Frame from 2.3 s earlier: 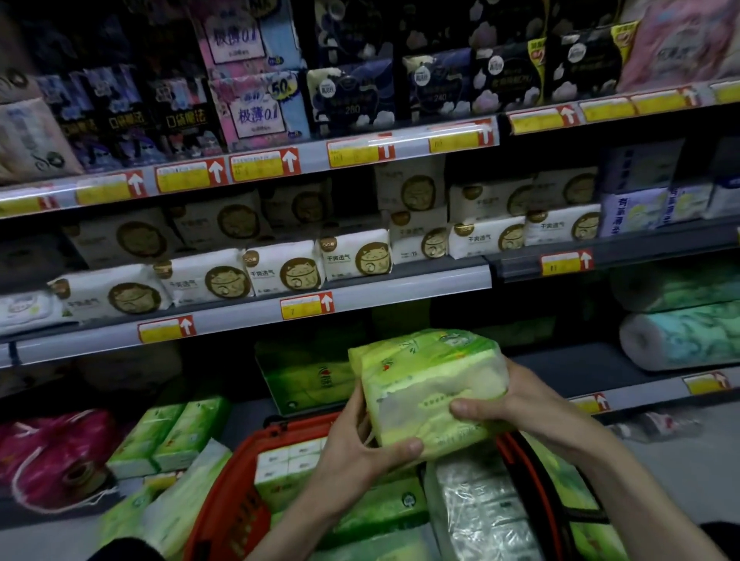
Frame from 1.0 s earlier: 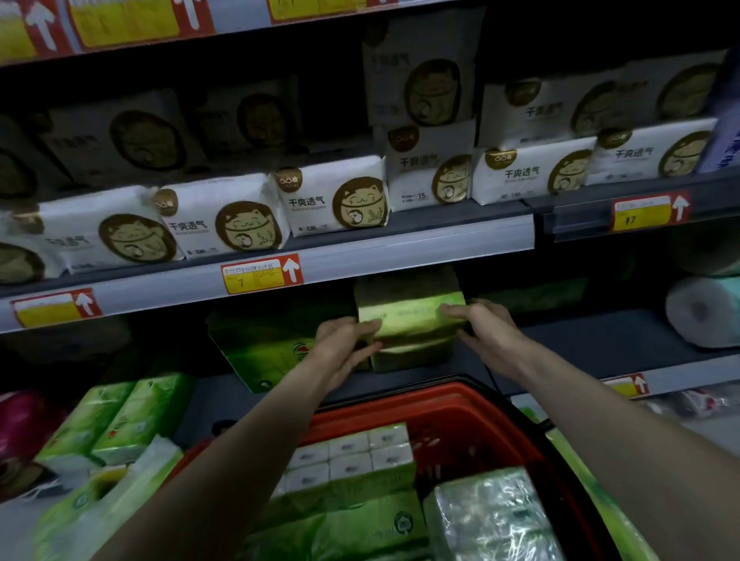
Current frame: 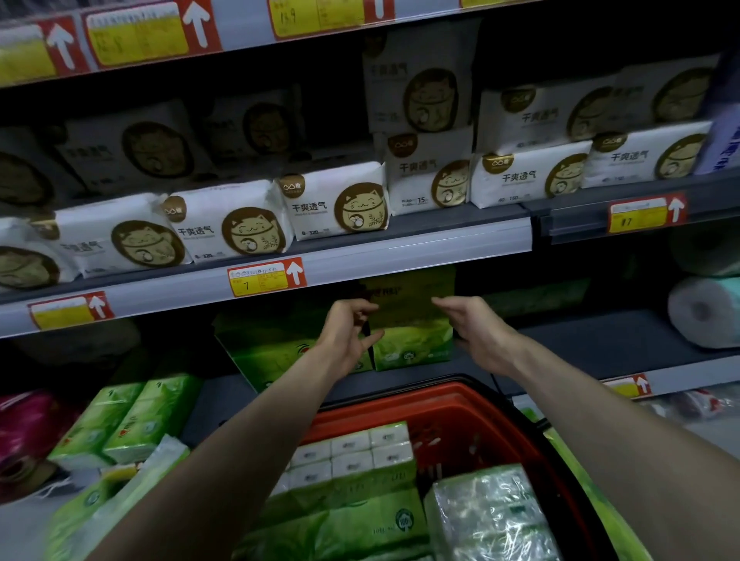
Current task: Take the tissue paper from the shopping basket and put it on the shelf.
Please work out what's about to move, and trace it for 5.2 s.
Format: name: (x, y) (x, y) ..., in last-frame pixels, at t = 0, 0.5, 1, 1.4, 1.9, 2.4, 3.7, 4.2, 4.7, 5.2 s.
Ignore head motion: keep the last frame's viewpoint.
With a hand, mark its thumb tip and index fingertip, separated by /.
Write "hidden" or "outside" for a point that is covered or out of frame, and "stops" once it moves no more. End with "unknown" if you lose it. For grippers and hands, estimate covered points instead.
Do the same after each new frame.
slim green pocket tissue multipack: (345, 465) (345, 465) (345, 465) (345, 465) (321, 465) (331, 481) (157, 428) (127, 397) stops
left hand: (378, 314)/(371, 309) (377, 319)/(370, 315) (329, 371)/(338, 346) (262, 531)/(276, 504) (272, 523)/(255, 456) (264, 533)/(263, 465) (97, 428)/(137, 438) (58, 405)/(86, 419) (80, 429)/(83, 426) (86, 436)/(107, 435)
right hand: (431, 301)/(428, 296) (425, 323)/(430, 301) (375, 391)/(380, 344) (353, 519)/(358, 459) (362, 502)/(341, 440) (387, 515)/(360, 462) (71, 493)/(111, 494) (84, 414)/(98, 417) (119, 428)/(156, 378) (137, 434)/(137, 411)

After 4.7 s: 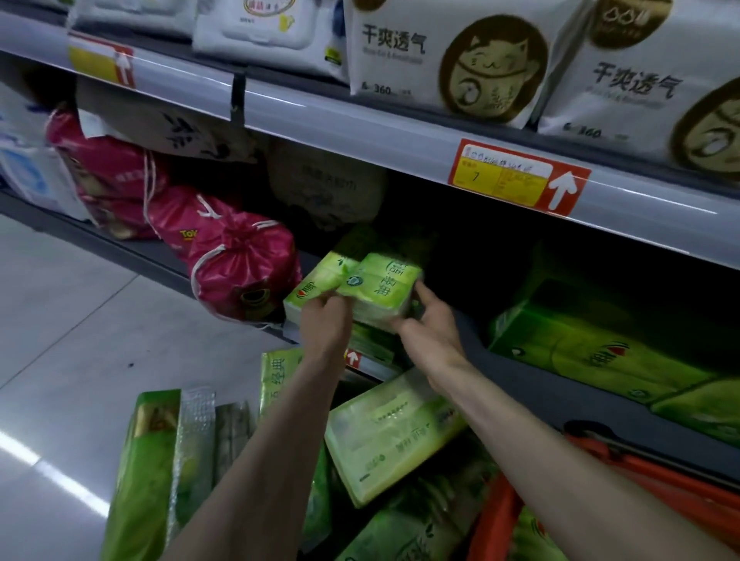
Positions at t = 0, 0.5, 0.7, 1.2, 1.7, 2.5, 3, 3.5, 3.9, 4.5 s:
slim green pocket tissue multipack: (534, 540) (534, 540) (534, 540) (534, 540) (534, 540) (585, 532) (578, 535) (590, 545) (608, 499) (524, 406)
left hand: (351, 304)/(356, 303) (358, 317)/(364, 321) (369, 309)/(356, 305) (676, 446)/(674, 414) outside outside outside/(607, 528) outside/(639, 546) outside/(675, 408) (542, 417)/(527, 395)
right hand: (380, 322)/(415, 281) (394, 338)/(392, 309) (402, 339)/(397, 313) (737, 482)/(696, 438) outside outside outside outside/(705, 552) outside outside/(686, 430)

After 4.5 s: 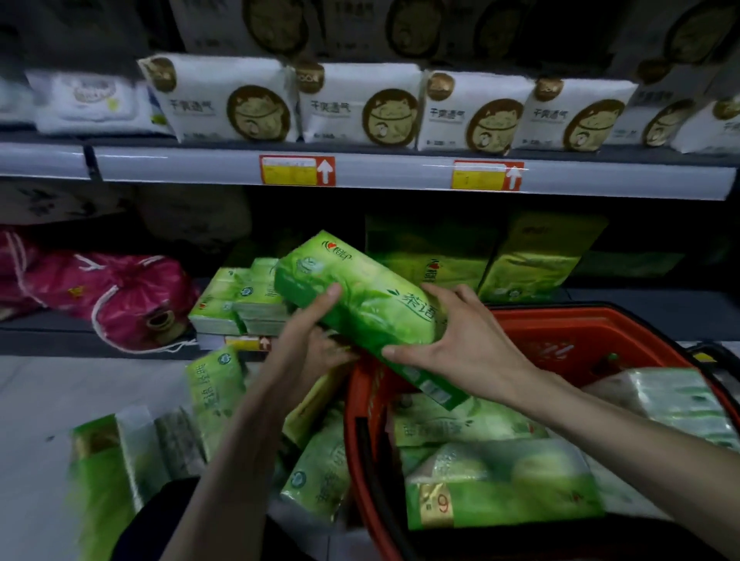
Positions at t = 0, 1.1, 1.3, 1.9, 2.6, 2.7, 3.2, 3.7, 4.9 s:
slim green pocket tissue multipack: (368, 310) (213, 290) (211, 292) (219, 282) stops
pale green soft tissue pack: (312, 399) (312, 399) (312, 399) (312, 399) (312, 399) (312, 399) (303, 372) (307, 371) (613, 244)
left hand: (338, 290)/(347, 292) (174, 291)/(162, 297) (167, 295)/(167, 312) (198, 292)/(194, 289) (249, 319)/(234, 316) (278, 343)/(266, 339) (316, 417)/(266, 347) (310, 402)/(277, 352) (529, 303)/(557, 153)
right hand: (384, 353)/(424, 277) (204, 297)/(215, 314) (202, 301)/(214, 321) (218, 327)/(220, 324) (284, 325)/(277, 323) (305, 339)/(292, 331) (339, 375)/(279, 342) (334, 360)/(293, 339) (567, 321)/(564, 166)

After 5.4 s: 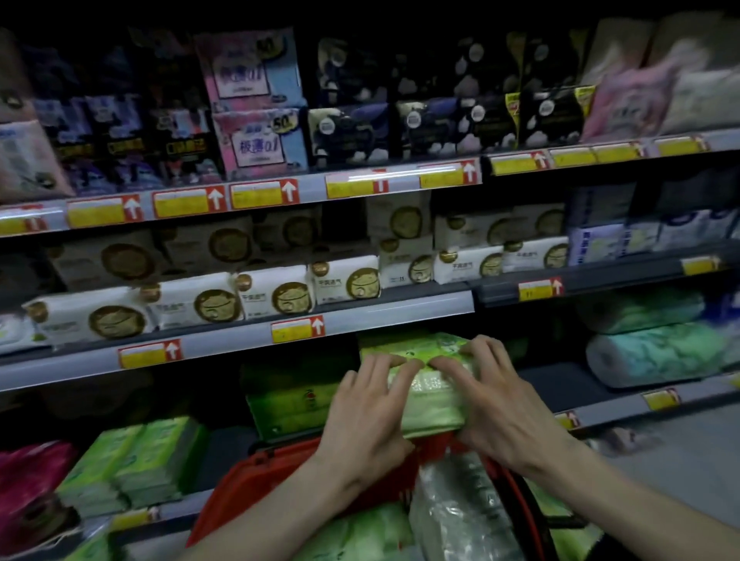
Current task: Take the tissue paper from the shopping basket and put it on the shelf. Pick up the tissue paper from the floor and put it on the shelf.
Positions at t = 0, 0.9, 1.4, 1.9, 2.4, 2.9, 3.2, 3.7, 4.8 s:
pale green soft tissue pack: (422, 384) (412, 371) (403, 369) (396, 369) (397, 366) (396, 373) stops
left hand: (415, 441)/(415, 369) (386, 387)/(352, 361) (393, 404)/(379, 399) (388, 410)/(367, 387) (367, 362)/(356, 361) (385, 393)/(385, 383) (398, 396)/(407, 382) (725, 405)/(738, 388) outside
right hand: (447, 437)/(436, 369) (435, 378)/(453, 348) (429, 392)/(433, 399) (411, 398)/(414, 378) (440, 396)/(426, 373) (478, 405)/(460, 379) (455, 375)/(448, 362) outside outside

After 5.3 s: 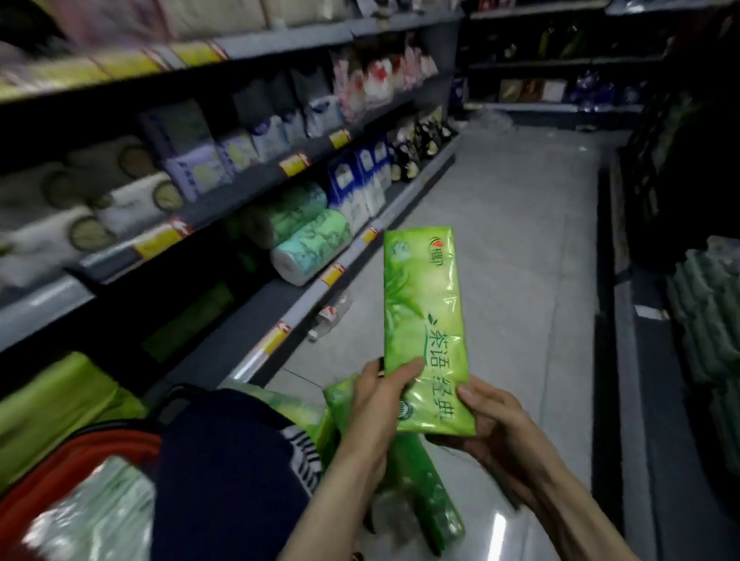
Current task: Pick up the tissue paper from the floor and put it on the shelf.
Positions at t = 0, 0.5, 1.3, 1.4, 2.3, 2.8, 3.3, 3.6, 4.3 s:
slim green pocket tissue multipack: (425, 331) outside outside outside outside outside outside stops
left hand: (425, 364)/(415, 358) outside outside outside outside outside outside outside outside
right hand: (450, 394)/(430, 384) outside outside outside outside outside outside outside outside

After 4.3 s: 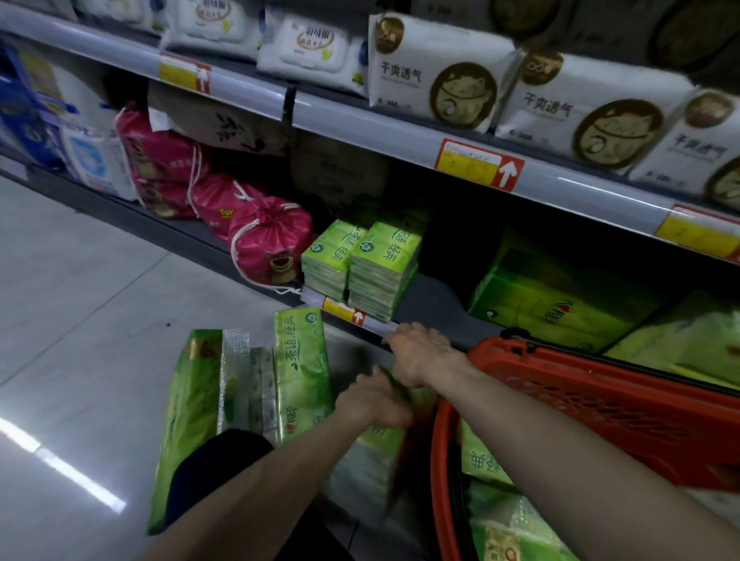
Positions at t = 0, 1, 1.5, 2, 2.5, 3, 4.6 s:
large green and white tissue multipack: (387, 440) outside outside outside outside outside outside
left hand: (414, 422)/(388, 370) (660, 305)/outside outside outside outside outside outside
right hand: (396, 364)/(389, 341) (660, 359)/outside outside outside outside outside outside

